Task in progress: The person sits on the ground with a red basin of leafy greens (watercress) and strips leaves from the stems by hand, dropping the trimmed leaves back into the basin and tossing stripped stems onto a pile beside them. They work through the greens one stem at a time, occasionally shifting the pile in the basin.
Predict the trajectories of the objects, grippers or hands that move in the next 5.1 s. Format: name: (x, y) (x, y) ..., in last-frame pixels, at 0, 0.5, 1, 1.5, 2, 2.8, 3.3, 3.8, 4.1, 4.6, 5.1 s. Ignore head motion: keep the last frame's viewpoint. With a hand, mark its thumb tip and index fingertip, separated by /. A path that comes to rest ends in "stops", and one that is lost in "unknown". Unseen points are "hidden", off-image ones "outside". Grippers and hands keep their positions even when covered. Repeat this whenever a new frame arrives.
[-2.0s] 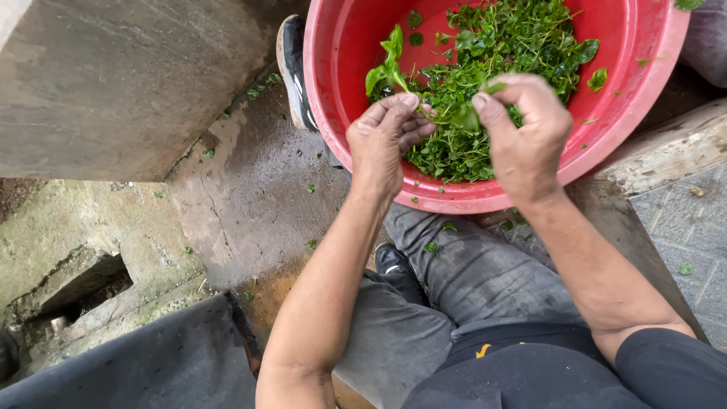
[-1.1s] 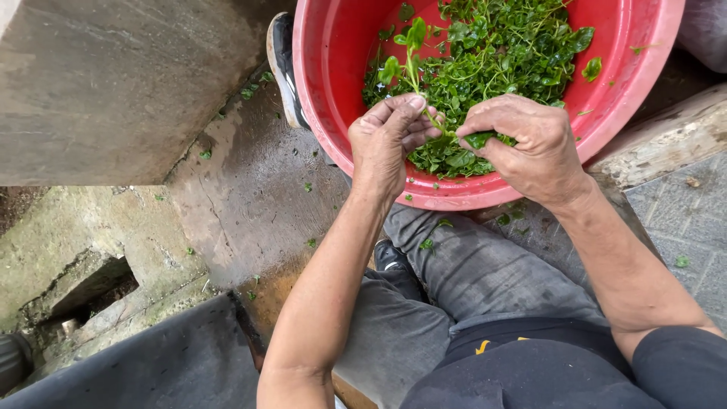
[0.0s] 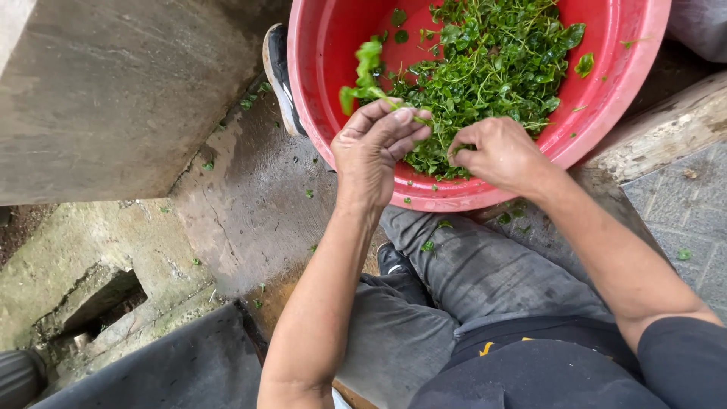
watercress sprig: (373, 89) (386, 99) (416, 100) outside hidden hidden hidden hidden hidden hidden hidden
watercress sprig: hidden hidden hidden hidden hidden hidden hidden hidden (470, 59) (437, 108) (430, 88)
left hand: (402, 113)/(397, 104) (413, 129)/(407, 122) (437, 147)/(440, 132) (456, 184)/(461, 171) (404, 154)/(407, 146) (347, 187)/(343, 171) (346, 180)/(342, 166) (357, 177)/(352, 165) (370, 162)/(369, 149) (421, 129)/(421, 123) (415, 112)/(419, 111)
right hand: (464, 140)/(457, 140) (436, 155)/(428, 141) (474, 164)/(481, 138) outside outside (474, 123)/(466, 101) (457, 164)/(479, 146) (526, 99)/(539, 96) (511, 82)/(510, 84) (448, 98)/(455, 100) (444, 130)/(447, 106)

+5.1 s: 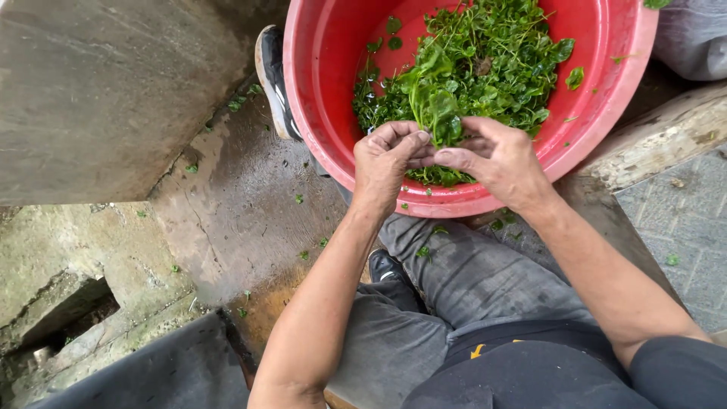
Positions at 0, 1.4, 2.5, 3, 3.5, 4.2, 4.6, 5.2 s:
watercress sprig: (434, 109) (431, 112) (404, 107) (403, 94) (408, 94) (423, 91) (574, 172) hidden
left hand: (418, 132)/(422, 130) (444, 131)/(447, 118) (421, 118)/(425, 115) (424, 113)/(425, 114) (426, 113)/(428, 113) (451, 132)/(451, 128) (524, 194)/(529, 177) (360, 140)/(364, 129)
right hand: (448, 152)/(451, 127) (467, 161)/(469, 141) (512, 138)/(508, 97) (478, 153)/(476, 137) (479, 154)/(477, 134) (516, 123)/(521, 100) (626, 239)/(628, 239) outside

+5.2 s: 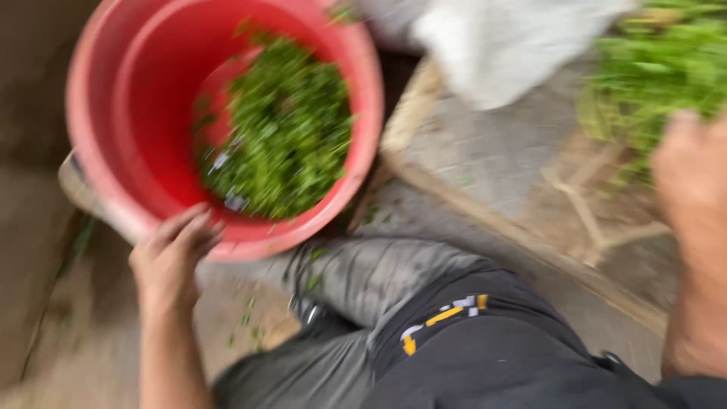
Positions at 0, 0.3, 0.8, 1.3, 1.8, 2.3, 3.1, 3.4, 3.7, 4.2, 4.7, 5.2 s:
watercress sprig: hidden hidden (253, 150) (221, 128) (178, 177) (211, 159) (223, 171) (212, 173) (196, 174) (195, 181) (215, 182) (227, 170)
left hand: (197, 222)/(199, 211) (199, 228)/(199, 221) (250, 213)/(242, 201) (256, 174)/(251, 165) (207, 182)/(211, 175) (266, 188)/(252, 164) (269, 191)/(261, 173) (241, 182)/(250, 180) (235, 185)/(237, 179) (226, 184)/(230, 181) (240, 184)/(239, 182) (259, 192)/(260, 190)
right hand: (613, 120)/(629, 133) (312, 173)/(305, 169) (266, 172)/(268, 173) (235, 163)/(223, 156) (281, 181)/(267, 159) (265, 178)/(254, 158) (268, 178)/(254, 171) (260, 179)/(246, 171) (256, 188)/(236, 181) (262, 190)/(260, 186) (271, 197)/(268, 187) (273, 186)/(273, 179)

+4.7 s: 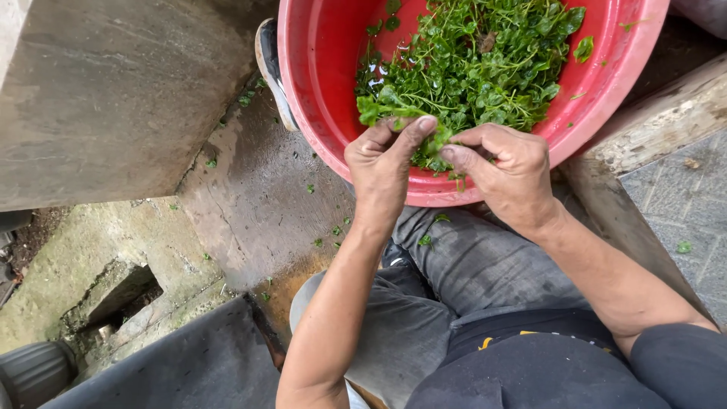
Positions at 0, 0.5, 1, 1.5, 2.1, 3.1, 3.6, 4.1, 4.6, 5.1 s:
watercress sprig: (400, 114) (419, 107) (419, 107) (412, 114) (462, 116) (436, 105) (387, 120) (386, 116) (379, 98) (417, 98)
left hand: (422, 126)/(421, 121) (437, 143)/(438, 140) (432, 137)/(435, 129) (440, 143)/(437, 140) (453, 155)/(450, 151) (453, 143)/(451, 130) (422, 126)/(427, 123) (417, 126)/(419, 120) (413, 121)/(417, 112) (445, 141)/(447, 132)
right hand: (448, 155)/(450, 142) (458, 144)/(464, 138) (454, 146)/(461, 138) (457, 150)/(460, 138) (495, 110)/(496, 111) (462, 129)/(462, 116) (445, 159)/(453, 129) (463, 145)/(464, 133) (454, 152)/(455, 137) (471, 124)/(469, 128)

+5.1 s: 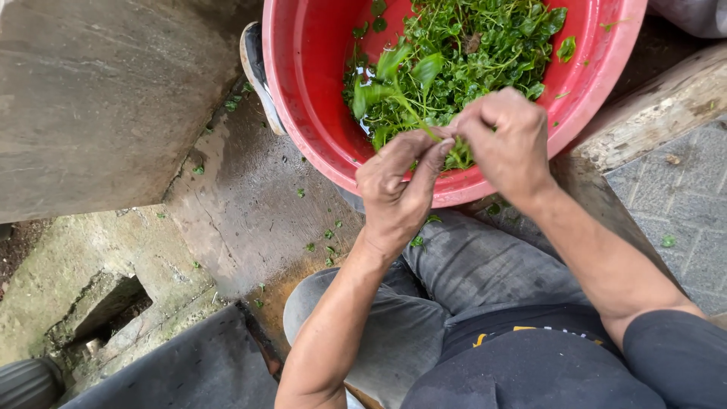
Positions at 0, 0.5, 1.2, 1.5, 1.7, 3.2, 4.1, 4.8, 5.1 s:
watercress sprig: (407, 100) (372, 108) outside hidden hidden hidden hidden hidden hidden
watercress sprig: hidden hidden hidden hidden hidden (423, 112) (430, 108) (423, 132) (439, 131)
left hand: (437, 143)/(438, 133) (406, 135)/(408, 119) (456, 194)/(463, 179) (384, 139)/(393, 128) (359, 138)/(365, 127) (394, 131)/(404, 124) (416, 164)/(417, 145) (411, 151)/(410, 145) (423, 156)/(418, 146)
right hand: (462, 124)/(460, 128) (499, 132)/(493, 128) outside outside outside (430, 160)/(423, 152) (439, 158)/(443, 145) (429, 179)/(427, 160) (431, 155)/(440, 130)

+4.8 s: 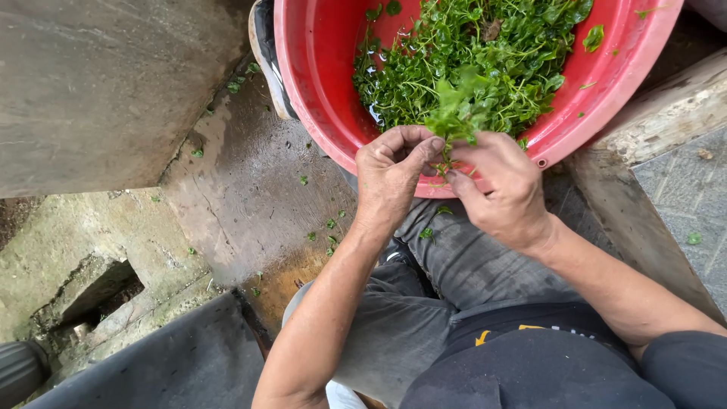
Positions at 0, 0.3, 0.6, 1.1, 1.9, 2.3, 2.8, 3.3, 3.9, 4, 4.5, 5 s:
watercress sprig: (452, 123) (471, 122) (457, 119) (407, 106) (435, 114) (436, 117) (392, 108) (389, 104) (419, 93) (412, 90) (574, 59) outside
left hand: (437, 142)/(436, 136) (453, 148)/(447, 138) (443, 141)/(444, 131) (407, 120)/(408, 118) (430, 140)/(434, 131) (427, 139)/(428, 130) (390, 122)/(392, 118) (392, 117)/(396, 111) (441, 133)/(444, 124) (435, 131)/(438, 122) (464, 163)/(469, 142) (381, 126)/(382, 103)
right hand: (456, 172)/(457, 152) (462, 148)/(471, 122) (470, 142)/(472, 119) (457, 180)/(453, 168) (454, 135)/(446, 123) (451, 147)/(447, 129) (469, 154)/(467, 146) (445, 162)/(444, 143) (462, 145)/(466, 133) (466, 155)/(466, 126) (549, 143)/(545, 130) outside

